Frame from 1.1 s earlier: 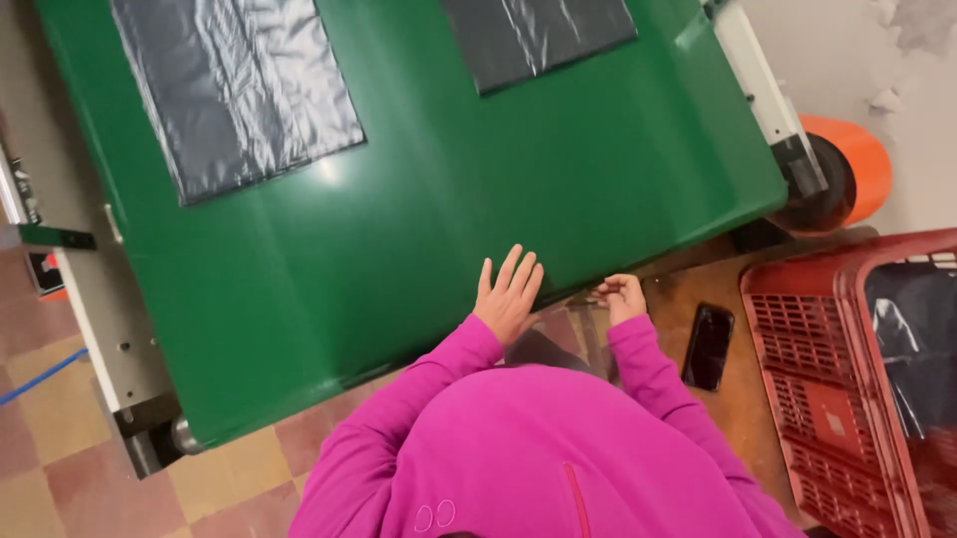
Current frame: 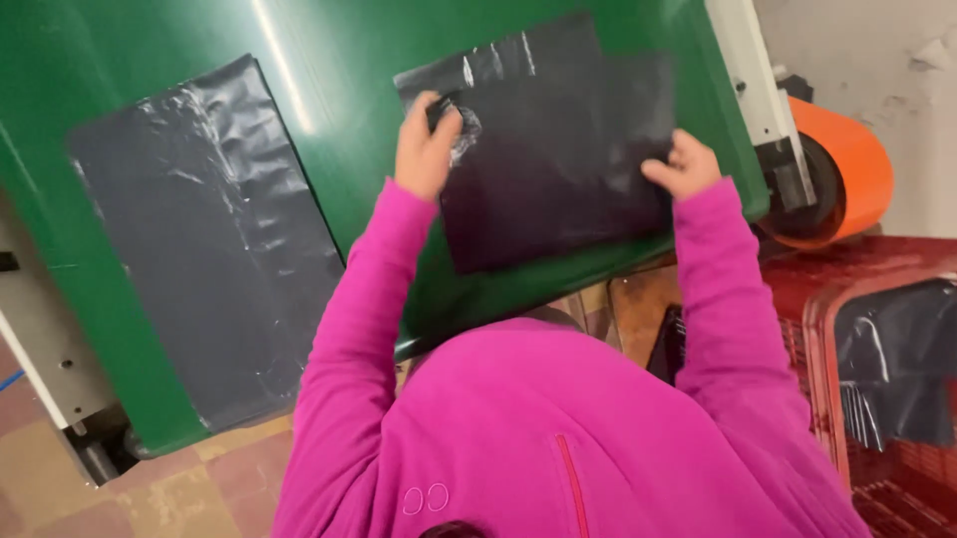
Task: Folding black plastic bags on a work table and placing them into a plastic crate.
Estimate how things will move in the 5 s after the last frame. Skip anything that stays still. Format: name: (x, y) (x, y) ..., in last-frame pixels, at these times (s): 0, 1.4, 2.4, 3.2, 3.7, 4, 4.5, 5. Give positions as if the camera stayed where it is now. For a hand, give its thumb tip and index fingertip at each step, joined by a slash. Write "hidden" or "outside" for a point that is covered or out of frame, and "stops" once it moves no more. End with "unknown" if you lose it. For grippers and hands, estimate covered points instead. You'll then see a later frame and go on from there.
black plastic bag: (550, 154) (554, 158) (585, 178) (550, 204) (487, 319) stops
black plastic bag: (209, 247) (209, 247) (209, 247) (209, 247) (320, 264) (302, 330) (245, 271) (247, 259)
left hand: (455, 116)/(451, 106) (424, 159)/(473, 162) (516, 142)/(520, 177) (437, 224)/(428, 215) (262, 410)/(253, 398) (257, 478)/(254, 480) (77, 331)/(113, 314) (143, 260)/(118, 240)
right hand: (646, 167)/(648, 134) (628, 183)/(622, 177) (590, 222)/(580, 210) (523, 192)/(517, 154) (454, 377)/(448, 367) (435, 406)/(436, 392) (355, 225)/(337, 227) (260, 192)/(258, 158)

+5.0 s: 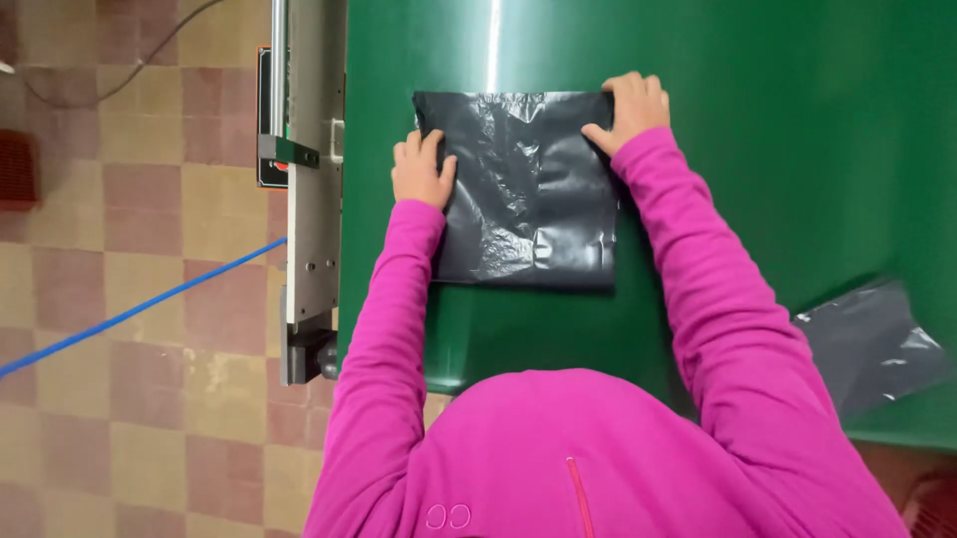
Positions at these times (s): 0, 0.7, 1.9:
black plastic bag: (522, 188) (511, 211) (539, 233)
left hand: (454, 159)/(443, 133) (369, 179)/(434, 169) (494, 236)/(477, 221)
right hand: (589, 125)/(611, 87) (581, 251)/(579, 247) (548, 287)/(548, 266)

